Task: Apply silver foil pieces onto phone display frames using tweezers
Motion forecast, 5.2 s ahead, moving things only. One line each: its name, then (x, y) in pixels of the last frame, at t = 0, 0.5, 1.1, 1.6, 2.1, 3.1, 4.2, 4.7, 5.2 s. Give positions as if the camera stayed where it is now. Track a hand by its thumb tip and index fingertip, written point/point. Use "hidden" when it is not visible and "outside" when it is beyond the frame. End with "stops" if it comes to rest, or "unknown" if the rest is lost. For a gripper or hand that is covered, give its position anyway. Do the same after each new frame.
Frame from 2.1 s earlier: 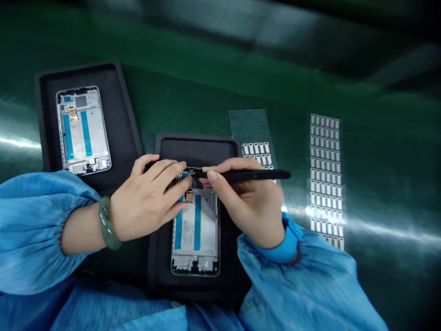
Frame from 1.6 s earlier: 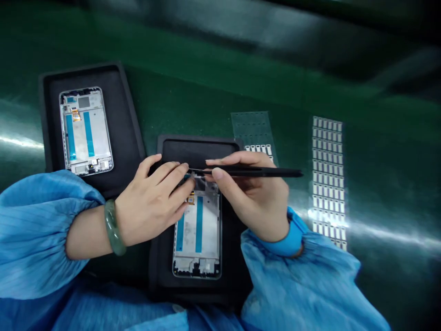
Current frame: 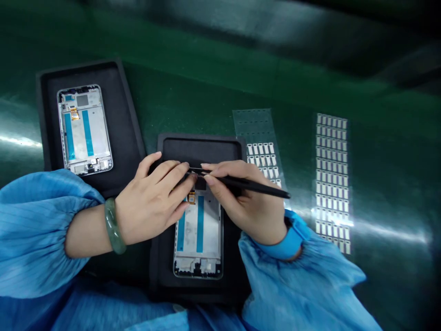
black tweezers: (240, 182) (244, 181) (243, 180) (240, 177) (245, 181) (242, 174) (246, 174) (242, 177) (237, 170)
right hand: (208, 180)/(208, 176) (210, 182)/(215, 173) (210, 179)/(214, 170) (207, 177)/(211, 170) (210, 179)/(215, 172) (208, 174)/(210, 167) (211, 175)/(216, 167) (207, 175)/(210, 169) (201, 171)/(203, 167)

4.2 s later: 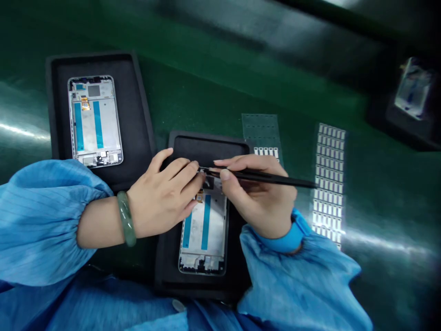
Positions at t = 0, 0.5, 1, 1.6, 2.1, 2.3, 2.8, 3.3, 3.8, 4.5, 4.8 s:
black tweezers: (258, 177) (254, 179) (250, 172) (258, 172) (368, 186) outside outside (417, 283) (359, 267) (361, 247) outside
black tray with phone display frame: (205, 216) (205, 216) (205, 216) (205, 216) (205, 216) (202, 217) (232, 95) (194, 45) outside stops
black tray with phone display frame: (413, 92) (413, 92) (413, 92) (413, 92) (413, 92) (413, 92) (413, 92) (413, 92) (413, 92) (433, 66) (275, 166)
left hand: (198, 197)/(204, 175) (198, 196)/(203, 176) (198, 196)/(203, 177) (198, 198)/(204, 176) (207, 231)/(211, 193) (219, 306)/(216, 279) (226, 144)/(219, 141) unknown
right hand: (221, 176)/(229, 168) (217, 175)/(223, 170) (212, 171)/(216, 167) (219, 171)/(224, 166) (280, 165)/(300, 159) (322, 187)/(372, 186) (378, 231)/outside (344, 239)/(385, 253) (325, 242)/(346, 248) (329, 226)/(340, 228) (406, 216)/(427, 212)

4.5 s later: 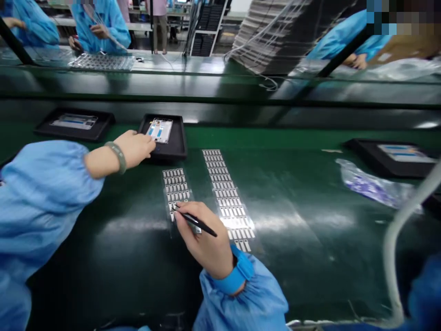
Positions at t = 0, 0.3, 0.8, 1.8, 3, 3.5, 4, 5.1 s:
black tweezers: (195, 221) (238, 202) (202, 202) (185, 196) (149, 193) (142, 198) (136, 203) (137, 208)
black tray with phone display frame: (162, 135) (126, 187) (113, 251) (120, 245) stops
small silver foil piece: hidden hidden (176, 216) (162, 206) (123, 197) (114, 205) (109, 212) (110, 212)
left hand: (150, 153)/(149, 151) (116, 230)/(113, 238) (150, 261)/(156, 239) (124, 219)/(128, 197) (120, 206)/(119, 212) (99, 228)/(106, 220) (102, 233)/(110, 225) (105, 233)/(115, 219)
right hand: (182, 214)/(178, 212) (210, 194)/(217, 188) (185, 202)/(192, 202) (177, 194)/(182, 193) (137, 190)/(141, 192) (128, 197)/(133, 197) (119, 204)/(127, 204) (121, 215)/(121, 208)

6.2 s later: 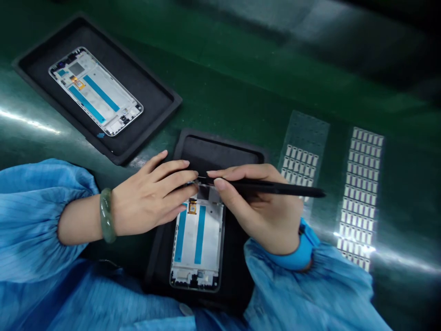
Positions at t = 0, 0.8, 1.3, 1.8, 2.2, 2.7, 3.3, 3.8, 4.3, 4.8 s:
black tweezers: (260, 187) (259, 188) (258, 191) (254, 191) (272, 195) (259, 196) (248, 203) (254, 191) (251, 186) (243, 182)
left hand: (185, 201)/(198, 189) (182, 204)/(199, 189) (183, 201)/(197, 188) (183, 204)/(196, 193) (184, 206)/(194, 195) (181, 208)/(195, 199) (182, 210)/(191, 202) (189, 221)/(196, 198) (188, 217)/(195, 197) (188, 215)/(195, 196)
right hand: (215, 183)/(223, 176) (214, 185)/(218, 176) (213, 187)/(218, 178) (211, 186)/(213, 179) (218, 188)/(227, 180) (212, 192)/(218, 183) (205, 190)/(206, 186) (210, 187)/(215, 179) (208, 183)/(211, 178) (206, 182)/(203, 180)

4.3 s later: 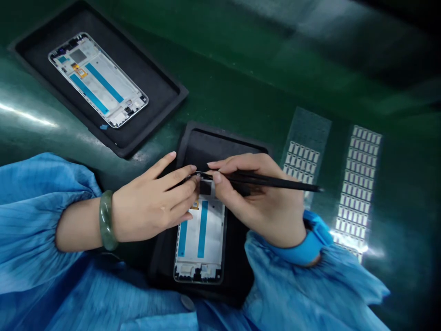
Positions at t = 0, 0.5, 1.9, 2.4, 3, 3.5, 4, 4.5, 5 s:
black tweezers: (260, 180) (252, 176) (263, 193) (264, 195) (271, 187) (262, 181) (261, 177) (264, 180) (254, 183)
left hand: (194, 211)/(200, 192) (194, 209)/(200, 190) (194, 207)/(200, 192) (202, 173)/(200, 174) (200, 183)/(201, 170) (199, 184)/(200, 171) (198, 183)/(201, 171) (199, 185)/(204, 172) (193, 181)/(199, 174)
right hand: (215, 177)/(220, 172) (213, 176)/(212, 174) (215, 185)/(222, 181) (215, 186)/(223, 182) (219, 182)/(230, 173) (217, 179)/(225, 171) (214, 177)/(222, 168) (216, 179)/(224, 168) (214, 179)/(220, 175)

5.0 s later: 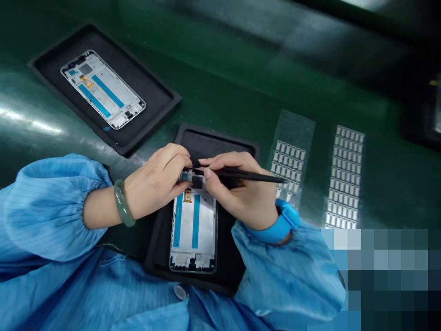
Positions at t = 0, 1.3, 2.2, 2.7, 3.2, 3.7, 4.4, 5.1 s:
black tweezers: (238, 174) (351, 215) (242, 170) (288, 172) outside outside outside outside
black tray with phone display frame: (198, 211) (198, 212) (199, 217) (199, 217) (202, 212) (334, 24) outside outside
black tray with phone display frame: (431, 106) (431, 106) (431, 106) (431, 106) (431, 106) (431, 106) outside (282, 159)
left hand: (187, 176)/(192, 170) (242, 277)/(223, 239) (187, 168)/(185, 166) (199, 176)/(197, 160) (259, 211)/(243, 201) (314, 72)/(309, 57) (378, 113)/(389, 95) (197, 194)/(208, 190)
right hand: (205, 173)/(209, 168) (290, 185)/(293, 183) (211, 167)/(219, 160) (248, 161)/(259, 156) outside outside outside outside

